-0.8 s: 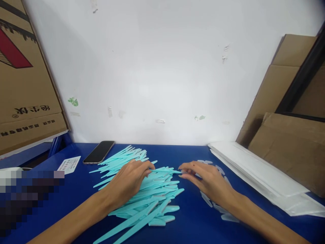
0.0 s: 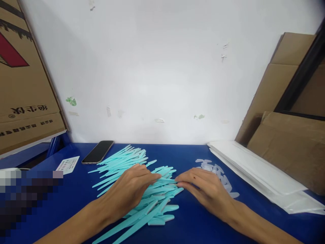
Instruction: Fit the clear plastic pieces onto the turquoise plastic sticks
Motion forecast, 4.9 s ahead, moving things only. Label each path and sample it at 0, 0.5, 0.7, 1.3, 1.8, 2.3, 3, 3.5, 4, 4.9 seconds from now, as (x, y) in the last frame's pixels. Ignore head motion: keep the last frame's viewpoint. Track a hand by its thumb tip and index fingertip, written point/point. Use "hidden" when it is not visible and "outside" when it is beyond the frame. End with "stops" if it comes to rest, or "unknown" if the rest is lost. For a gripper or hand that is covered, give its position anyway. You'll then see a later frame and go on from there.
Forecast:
turquoise plastic stick: (154, 179) (133, 151) (129, 153) hidden hidden hidden hidden hidden hidden hidden
clear plastic cap: (172, 182) (149, 146) (142, 148) hidden hidden hidden hidden hidden hidden hidden
turquoise plastic stick: hidden hidden hidden hidden (146, 179) (148, 175) (154, 177) (153, 187) (148, 174) (128, 149)
clear plastic cap: hidden hidden hidden hidden (196, 169) (192, 161) (179, 174) (172, 186) (168, 169) (142, 145)
left hand: (151, 180)/(162, 179) (129, 154)/(133, 155) (127, 156)/(128, 157) (151, 184)/(149, 184) (149, 181)/(144, 184) (148, 175)/(144, 180) (157, 181)/(158, 178) (161, 192)/(160, 191) (155, 174)/(155, 172) (130, 150)/(134, 145)
right hand: (181, 185)/(177, 183) (188, 169)/(180, 165) (186, 170)/(180, 170) (196, 161)/(190, 156) (196, 169)/(194, 167) (194, 161)/(192, 164) (183, 177)/(176, 172) (179, 192)/(170, 185) (181, 180)/(174, 167) (191, 172)/(189, 170)

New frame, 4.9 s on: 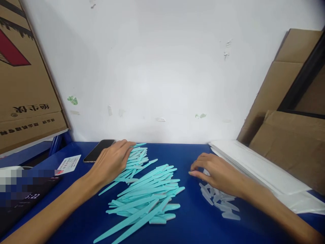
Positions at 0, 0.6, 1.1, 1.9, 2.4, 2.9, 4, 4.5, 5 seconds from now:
turquoise plastic stick: hidden (142, 160) (154, 174) (154, 185) (153, 189) (126, 149) hidden hidden hidden
clear plastic cap: hidden (191, 171) (182, 172) (176, 184) (173, 189) (139, 146) hidden hidden hidden
left hand: (131, 149)/(134, 144) (144, 162)/(147, 159) (152, 176)/(157, 173) (156, 184)/(166, 183) (160, 192)/(169, 189) (130, 151)/(132, 150) (138, 162)/(139, 151) (134, 167)/(136, 147) (149, 175)/(149, 174)
right hand: (191, 171)/(190, 169) (193, 168)/(191, 172) (183, 174)/(180, 173) (181, 188)/(177, 185) (179, 195)/(175, 192) (190, 172)/(182, 166) (188, 178)/(179, 176) (188, 179)/(179, 179) (199, 158)/(195, 150)

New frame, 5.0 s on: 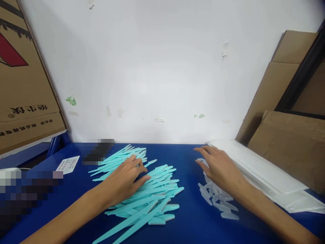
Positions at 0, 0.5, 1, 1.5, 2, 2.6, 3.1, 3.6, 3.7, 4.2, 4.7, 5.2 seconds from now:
turquoise plastic stick: hidden (147, 176) (148, 173) (148, 172) (149, 171) (152, 171) (155, 174) (154, 177) (154, 179) (154, 181) (154, 184) (125, 147)
clear plastic cap: hidden hidden (193, 162) (193, 164) (191, 162) (185, 163) (181, 171) (176, 176) (175, 177) (173, 180) (169, 183) (140, 145)
left hand: (149, 176)/(149, 175) (149, 178)/(150, 177) (148, 176)/(145, 179) (149, 173)/(145, 178) (150, 172)/(146, 176) (151, 173)/(150, 175) (153, 175)/(154, 178) (154, 179)/(156, 180) (155, 181)/(157, 182) (156, 183)/(158, 184) (158, 187)/(159, 188) (127, 148)/(127, 148)
right hand: (198, 159)/(195, 150) (200, 162)/(197, 160) (198, 161)/(195, 162) (199, 158)/(195, 159) (190, 162)/(184, 160) (189, 165)/(180, 162) (187, 173)/(177, 169) (186, 178)/(174, 174) (185, 182)/(173, 175) (185, 187)/(171, 176) (184, 189)/(169, 179) (196, 161)/(187, 158)

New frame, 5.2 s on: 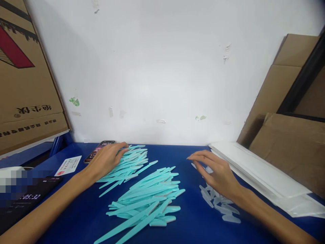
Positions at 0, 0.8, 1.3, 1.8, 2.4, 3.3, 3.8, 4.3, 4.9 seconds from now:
turquoise plastic stick: hidden hidden hidden (154, 172) (157, 177) (154, 192) (146, 165) (121, 150) hidden
clear plastic cap: hidden (193, 166) (191, 163) (186, 171) (182, 177) (175, 191) (162, 164) (132, 147) hidden
left hand: (129, 148)/(129, 149) (128, 154)/(129, 156) (127, 150)/(127, 153) (153, 177)/(160, 174) (154, 181)/(163, 178) (151, 189)/(172, 187) (147, 169)/(153, 165) (126, 149)/(127, 149) (131, 186)/(133, 149)
right hand: (197, 163)/(189, 160) (194, 166)/(194, 168) (192, 163)/(187, 158) (190, 175)/(188, 174) (185, 178)/(186, 178) (180, 193)/(178, 196) (181, 183)/(174, 172) (183, 187)/(173, 187) (183, 187)/(172, 185)

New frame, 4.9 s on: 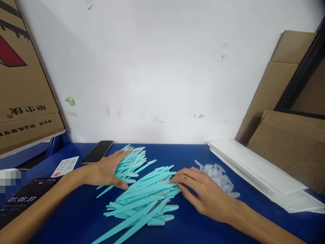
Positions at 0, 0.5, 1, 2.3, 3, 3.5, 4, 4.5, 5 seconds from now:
turquoise plastic stick: hidden hidden hidden (149, 172) (155, 162) (155, 171) (153, 157) (132, 157) hidden
clear plastic cap: hidden hidden hidden (190, 166) (181, 164) (177, 174) (173, 155) (149, 153) (150, 153)
left hand: (129, 186)/(131, 148) (136, 171)/(133, 150) (138, 168)/(133, 147) (147, 174)/(148, 177) (144, 162)/(145, 164) (149, 169)/(150, 172) (144, 161)/(144, 162) (131, 156)/(128, 160) (146, 177)/(144, 177)
right hand: (181, 186)/(170, 184) (181, 187)/(170, 186) (188, 170)/(179, 164) (192, 167)/(185, 162) (186, 168)/(176, 160) (186, 178)/(175, 171) (188, 166)/(183, 152) (199, 163)/(200, 161) (197, 165)/(202, 166)

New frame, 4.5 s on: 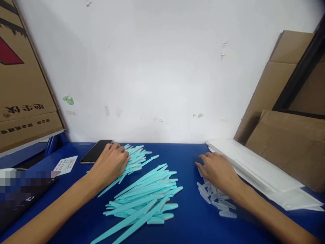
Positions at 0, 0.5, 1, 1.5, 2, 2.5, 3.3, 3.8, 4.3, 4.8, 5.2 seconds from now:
turquoise plastic stick: hidden hidden (145, 174) (144, 165) (147, 166) (153, 172) (153, 179) (126, 152) hidden hidden hidden
clear plastic cap: hidden hidden hidden (190, 166) (182, 165) (176, 172) (170, 180) (140, 147) hidden hidden hidden
clear plastic cap: hidden hidden hidden hidden hidden hidden hidden hidden hidden (200, 165) (194, 159)
left hand: (130, 156)/(127, 160) (145, 176)/(143, 176) (145, 175)/(142, 178) (146, 167)/(144, 169) (143, 168)/(151, 166) (142, 174)/(157, 172) (148, 178)/(163, 175) (128, 153)/(130, 152) (145, 175)/(148, 176) (144, 174)/(146, 175) (142, 173)/(145, 175)
right hand: (198, 162)/(199, 159) (196, 164)/(200, 165) (195, 167)/(200, 170) (190, 163)/(191, 169) (186, 167)/(177, 157) (183, 176)/(171, 171) (179, 187)/(167, 179) (184, 175)/(175, 174) (196, 163)/(195, 163) (204, 164)/(203, 168) (202, 163)/(196, 163)

